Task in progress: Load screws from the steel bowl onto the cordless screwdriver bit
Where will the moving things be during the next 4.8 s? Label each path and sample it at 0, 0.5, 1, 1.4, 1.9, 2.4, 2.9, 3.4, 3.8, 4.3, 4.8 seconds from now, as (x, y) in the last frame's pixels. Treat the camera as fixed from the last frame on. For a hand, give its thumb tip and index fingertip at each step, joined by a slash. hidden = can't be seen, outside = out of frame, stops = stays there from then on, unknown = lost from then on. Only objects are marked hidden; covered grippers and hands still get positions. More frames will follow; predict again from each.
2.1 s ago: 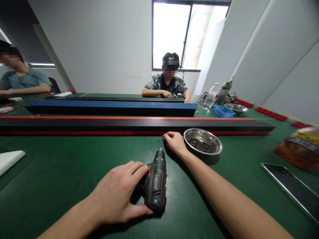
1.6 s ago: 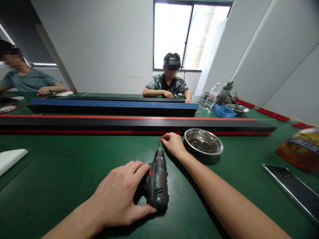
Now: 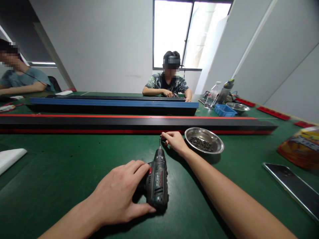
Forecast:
black cordless screwdriver: (157, 183) (157, 183) (153, 168) (153, 168) (153, 168) (154, 176) (155, 182) (156, 185) stops
small black screw: hidden hidden hidden hidden hidden hidden (188, 129) (161, 136) stops
left hand: (153, 207)/(151, 174) (154, 207)/(151, 173) (148, 187)/(147, 162) (149, 187)/(147, 158) (147, 187)/(146, 159) (148, 195)/(148, 164) (150, 205)/(150, 167) (149, 209)/(152, 170) stops
right hand: (162, 133)/(160, 138) (162, 133)/(159, 136) (161, 136)/(159, 140) (183, 127)/(189, 135) (195, 129)/(202, 137) (197, 146)/(197, 145) (189, 131)/(188, 132) (162, 133)/(159, 134) (163, 134)/(161, 136) (162, 135)/(160, 138) (162, 133)/(160, 139)

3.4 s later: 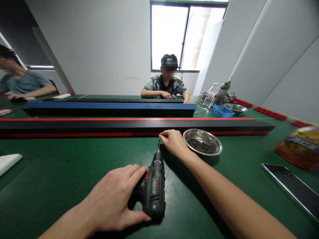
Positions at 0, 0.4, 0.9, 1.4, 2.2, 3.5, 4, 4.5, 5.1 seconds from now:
black cordless screwdriver: (154, 189) (155, 188) (154, 188) (154, 188) (154, 187) (152, 170) (152, 175) (154, 186) (154, 186)
small black screw: hidden hidden hidden hidden hidden hidden hidden (182, 133) (161, 139)
left hand: (148, 214)/(150, 173) (149, 216)/(151, 172) (148, 215)/(151, 172) (149, 216)/(151, 172) (148, 213)/(151, 170) (147, 189)/(147, 161) (145, 196)/(148, 164) (146, 209)/(151, 170) (146, 211)/(152, 170)
right hand: (160, 136)/(157, 136) (161, 136)/(160, 139) (160, 137)/(159, 140) (161, 136)/(158, 142) (160, 136)/(158, 140) (192, 132)/(201, 140) (196, 145)/(195, 144) (182, 132)/(181, 134) (162, 138)/(159, 139)

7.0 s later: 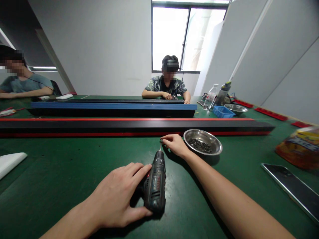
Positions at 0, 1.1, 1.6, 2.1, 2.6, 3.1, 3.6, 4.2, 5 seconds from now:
black cordless screwdriver: (155, 185) (155, 185) (155, 184) (155, 184) (154, 184) (155, 184) (155, 182) (152, 169) (151, 171)
left hand: (148, 209)/(153, 168) (149, 209)/(152, 173) (150, 208)/(151, 175) (149, 207)/(151, 177) (148, 207)/(151, 176) (149, 208)/(151, 177) (152, 204)/(151, 173) (149, 188)/(147, 159) (148, 189)/(147, 160)
right hand: (163, 141)/(159, 140) (162, 141)/(158, 139) (162, 141)/(158, 139) (162, 140)/(158, 139) (162, 140)/(158, 139) (162, 141)/(158, 139) (164, 139)/(160, 137) (162, 141)/(159, 139) (190, 125)/(197, 136)

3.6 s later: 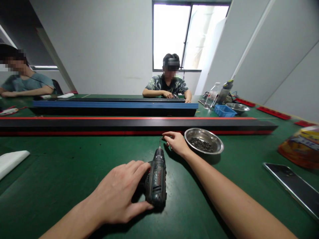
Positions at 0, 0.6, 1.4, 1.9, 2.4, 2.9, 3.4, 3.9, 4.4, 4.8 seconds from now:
black cordless screwdriver: (156, 180) (153, 168) (152, 169) (152, 172) (153, 176) (155, 182) stops
small black screw: hidden hidden hidden hidden hidden (174, 129) (162, 137) stops
left hand: (153, 202)/(152, 171) (149, 186)/(148, 157) (148, 187)/(148, 158) (147, 190)/(148, 160) (148, 196)/(150, 163) (147, 204)/(152, 167) stops
right hand: (165, 138)/(161, 136) (163, 139)/(160, 138) (192, 123)/(198, 135) (197, 150)/(202, 149) (202, 143)/(203, 143) (174, 128)/(174, 133) (163, 135)/(161, 136) (162, 137)/(158, 138) (164, 140)/(159, 138) (164, 139)/(160, 138)

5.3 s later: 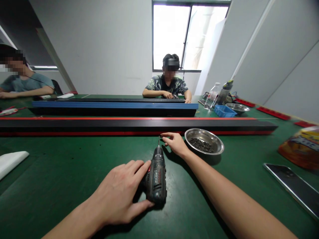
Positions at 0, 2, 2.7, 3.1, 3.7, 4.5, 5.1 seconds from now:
left hand: (151, 199)/(153, 164) (148, 195)/(149, 163) (148, 206)/(153, 168) stops
right hand: (163, 138)/(160, 136) (198, 138)/(199, 138) (164, 136)/(161, 137) (162, 138)/(159, 140) (162, 137)/(160, 139) (162, 136)/(159, 140) (165, 139)/(159, 138)

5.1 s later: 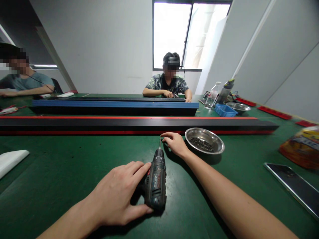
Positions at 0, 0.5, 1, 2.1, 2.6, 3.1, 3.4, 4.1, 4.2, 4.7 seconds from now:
black cordless screwdriver: (156, 183) (155, 183) (155, 183) (155, 183) (155, 183) (155, 182) (155, 178) (154, 168) stops
left hand: (150, 206)/(153, 167) (150, 206)/(153, 167) (149, 206)/(153, 167) (149, 206)/(153, 167) (149, 206)/(153, 167) (149, 205)/(152, 166) (151, 199)/(152, 164) (149, 187)/(150, 157) stops
right hand: (165, 139)/(159, 137) (166, 140)/(161, 138) (165, 140)/(161, 138) (165, 140)/(161, 138) (165, 140)/(161, 138) (165, 140)/(159, 136) (165, 140)/(159, 136) (161, 137)/(159, 139) (164, 134)/(166, 140) (191, 129)/(200, 136)

